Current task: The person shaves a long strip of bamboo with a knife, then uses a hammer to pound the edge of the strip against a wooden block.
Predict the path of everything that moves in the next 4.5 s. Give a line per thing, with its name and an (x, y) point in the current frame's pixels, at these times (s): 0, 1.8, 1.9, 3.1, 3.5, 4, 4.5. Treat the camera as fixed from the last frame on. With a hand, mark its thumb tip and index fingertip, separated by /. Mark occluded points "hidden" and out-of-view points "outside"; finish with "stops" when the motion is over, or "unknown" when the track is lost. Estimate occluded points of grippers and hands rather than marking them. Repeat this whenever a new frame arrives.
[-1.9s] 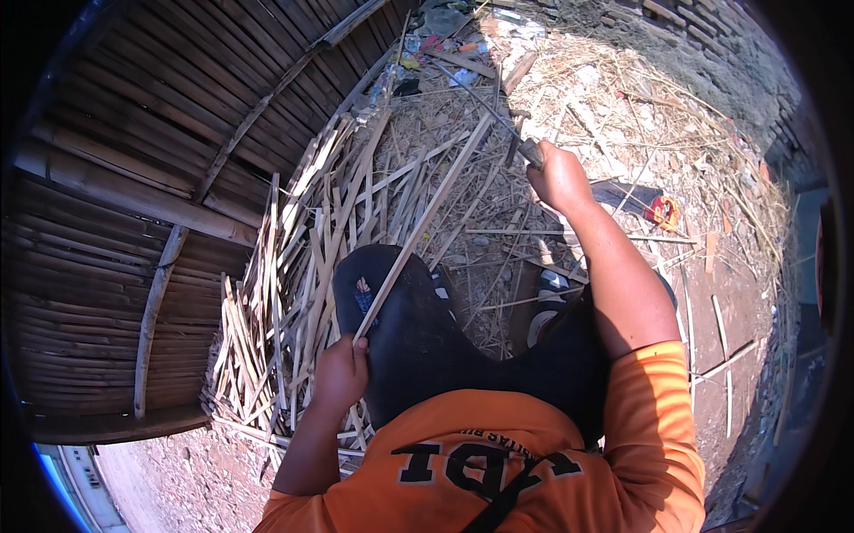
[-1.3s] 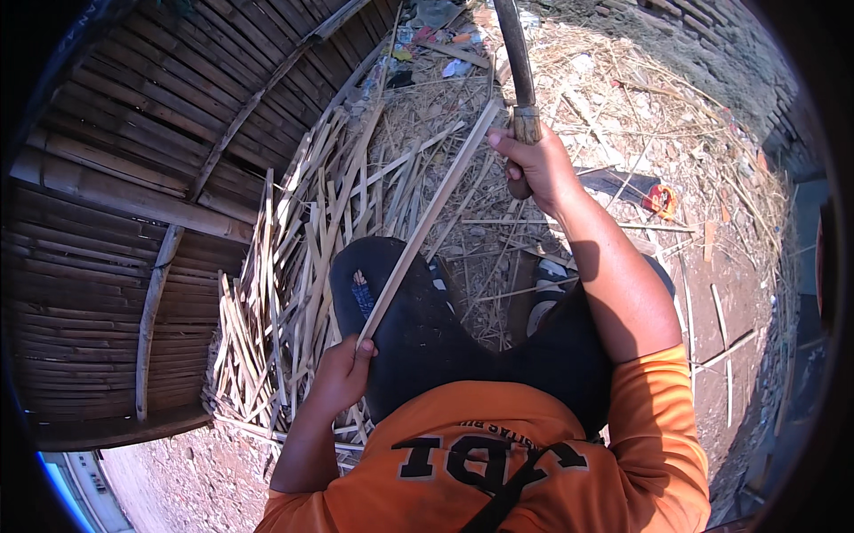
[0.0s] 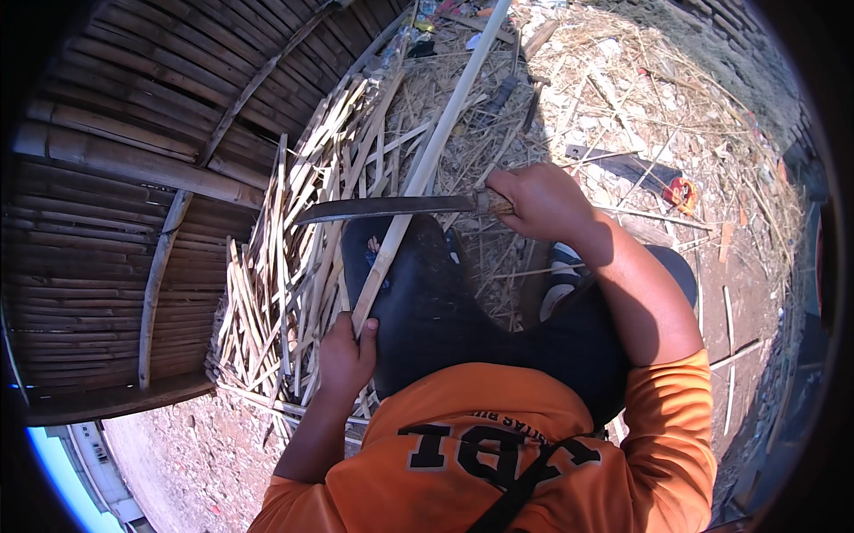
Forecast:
long bamboo strip: (427, 167) (446, 157) (445, 158) (457, 164) (454, 160) (455, 161) (464, 166)
long knife with wooden handle: (414, 205) (447, 146) (466, 120) (430, 198) (466, 143) (428, 209) (431, 213)
right hand: (508, 208)/(507, 187) (520, 176)/(531, 154) (527, 166)/(540, 147) (514, 207)/(516, 181) (557, 180)/(549, 156) (520, 205)/(513, 179) (527, 198)/(512, 170)

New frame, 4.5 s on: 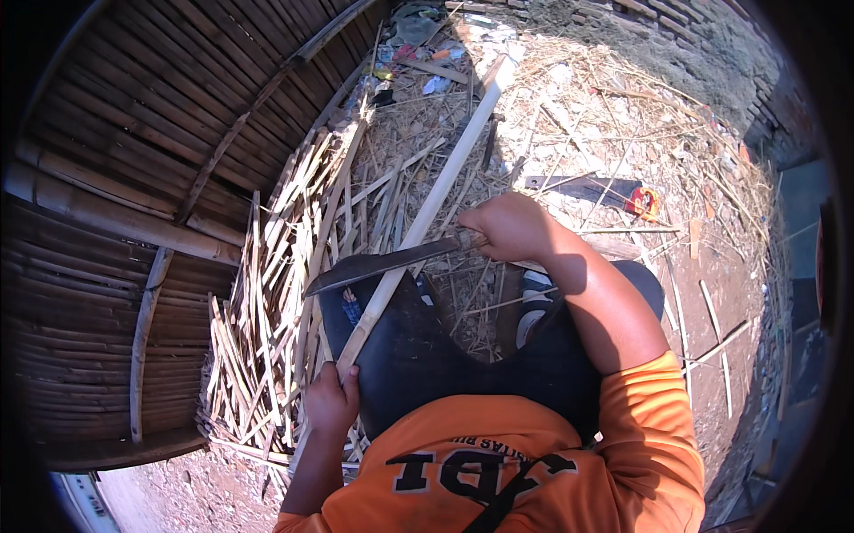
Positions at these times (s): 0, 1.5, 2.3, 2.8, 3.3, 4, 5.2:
long bamboo strip: (428, 211) (356, 231) (359, 115) (333, 77) (360, 32) (382, 17) (251, 44)
long knife with wooden handle: (400, 259) (544, 82) (385, 69) (395, 20) outside hidden outside
left hand: (355, 366)/(338, 377) (199, 375)/(192, 368) (246, 48)/(275, 10) (341, 55)/(314, 25) (374, 32)/(371, 33) (403, 37)/(399, 35) (222, 80)/(302, 80)
right hand: (489, 235)/(473, 210) (518, 128)/(522, 132) (387, 151)/(398, 127) (388, 128)/(398, 120) (529, 37)/outside outside (327, 94)/outside

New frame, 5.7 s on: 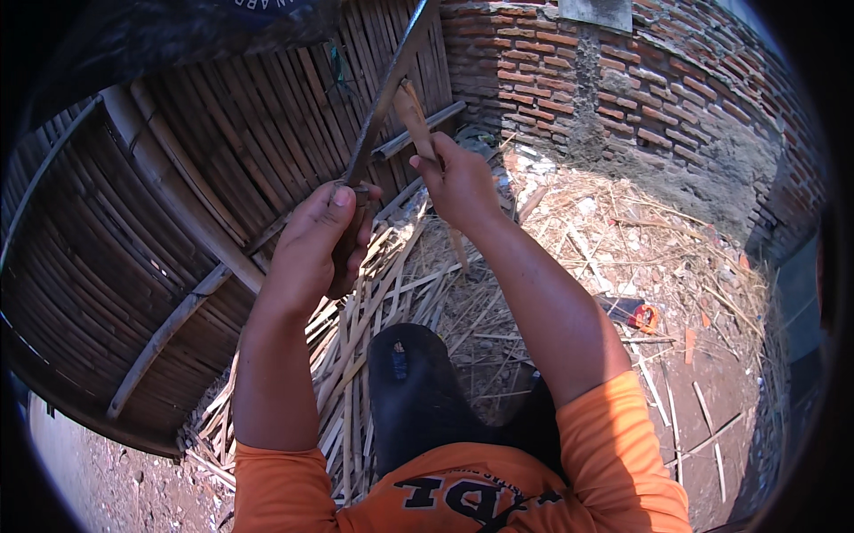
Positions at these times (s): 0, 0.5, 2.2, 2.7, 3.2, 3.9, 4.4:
long bamboo strip: (427, 151) (418, 151) hidden (350, 190) (398, 150) (425, 200) (434, 142)
long knife with wooden handle: (376, 117) (358, 124) hidden (201, 131) (330, 100) (382, 120) (393, 131)
dark-handled hammer: hidden hidden (523, 271) (523, 275) (553, 118) (528, 59) (477, 99)
left hand: (343, 181)/(374, 197) (315, 184)/(350, 203) unknown
right hand: (417, 159)/(427, 153) (411, 161)/(424, 157) (512, 287)/(515, 280) (521, 275)/(520, 279) (567, 161)/(567, 159) (512, 153)/(519, 154) (425, 159)/(445, 157)

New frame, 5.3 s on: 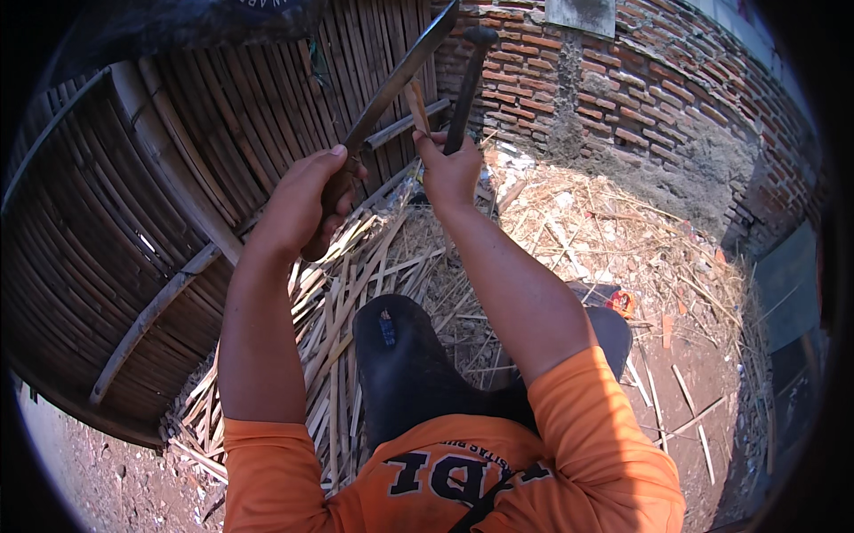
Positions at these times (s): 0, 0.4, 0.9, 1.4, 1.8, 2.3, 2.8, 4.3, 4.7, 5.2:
long bamboo strip: (422, 120) (418, 123) (420, 123) (425, 159) (432, 154) (435, 157) (435, 158) (439, 159) (437, 155) (446, 156)
long knife with wooden handle: (383, 101) (377, 105) (379, 106) (376, 102) (388, 97) (397, 95) (402, 96) (408, 100) (404, 97) (421, 99)
dark-handled hammer: (468, 87) (464, 89) (465, 88) (494, 68) (566, 22) (516, 46) (536, 39) (546, 43) (537, 44) (596, 30)
left hand: (337, 146)/(359, 176) (328, 149)/(352, 182) (327, 153)/(351, 185) (325, 146)/(346, 181) (342, 130)/(352, 171) (348, 131)/(360, 172) (353, 133)/(360, 172) (353, 137)/(355, 177) (354, 134)/(355, 175) (373, 135)/(370, 177)
right hand: (418, 132)/(432, 143) (414, 136)/(428, 146) (416, 135)/(431, 148) (499, 116)/(488, 129) (596, 69)/(583, 78) (581, 85)/(578, 90) (593, 90)/(587, 101) (598, 100)/(592, 105) (593, 102)/(586, 101) (615, 81)/(598, 89)

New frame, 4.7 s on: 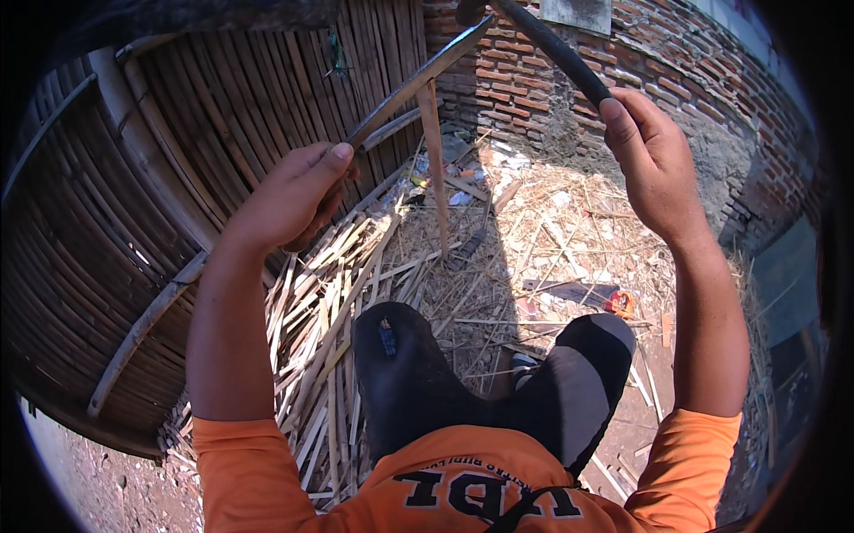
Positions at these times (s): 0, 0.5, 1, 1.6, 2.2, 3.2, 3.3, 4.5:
long bamboo strip: (435, 160) (445, 161) (441, 161) (445, 164) (444, 163) (445, 160) (448, 159) (455, 162)
long knife with wooden handle: (399, 97) (417, 100) (410, 102) (417, 102) (418, 102) (423, 107) (426, 109) (437, 119)
dark-handled hammer: (544, 40) (608, 26) (605, 32) (537, 58) (577, 35) (528, 69) (533, 61) (538, 74)
left hand: (345, 139)/(348, 182) (366, 140)/(364, 184) (359, 141)/(361, 184) (367, 141)/(366, 182) (367, 144)/(365, 183) (375, 152)/(374, 188) (375, 152)/(374, 187) (397, 167)/(386, 195)
right hand: (606, 104)/(595, 102) (631, 82)/(609, 90) (619, 95)/(605, 102) (588, 110)/(577, 126) (596, 102)/(583, 113) (575, 119)/(569, 134) (578, 117)/(570, 131) (573, 130)/(570, 153)

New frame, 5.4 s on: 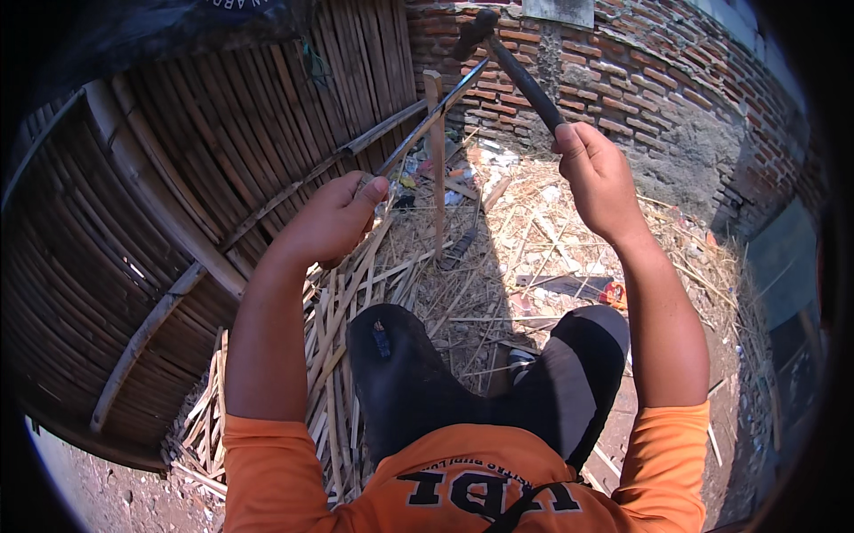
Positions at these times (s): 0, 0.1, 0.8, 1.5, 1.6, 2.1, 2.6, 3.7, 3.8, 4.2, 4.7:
long bamboo strip: (438, 160) (433, 158) (431, 158) (430, 160) (435, 159) (423, 150) (433, 151) (423, 149) (418, 146) (424, 151) (438, 150)
long knife with wooden handle: (422, 128) (416, 127) (413, 140) (414, 151) (420, 149) (407, 146) (415, 157) (410, 162) (404, 158) (407, 167) (420, 173)
dark-handled hammer: (516, 72) (562, 45) (500, 101) (550, 71) (498, 127) (490, 131) (482, 129) (493, 113) (474, 166) (478, 133) (473, 160)
left hand: (383, 176)/(376, 203) (379, 179)/(373, 202) (382, 184)/(374, 210) (382, 198)/(375, 222) (388, 195)/(381, 218) (381, 188)/(372, 209) (385, 194)/(380, 216) (387, 195)/(379, 215) (385, 191)/(378, 210) (382, 198)/(375, 218) (397, 199)/(390, 218)
right hand: (558, 128)/(560, 152) (588, 107)/(575, 132) (541, 148)/(548, 170) (564, 133)/(555, 157) (527, 166)/(535, 187) (518, 167)/(525, 183) (505, 156)/(508, 179) (502, 167)/(502, 182) (495, 196)/(502, 211) (495, 166)/(502, 185) (492, 184)/(497, 204)

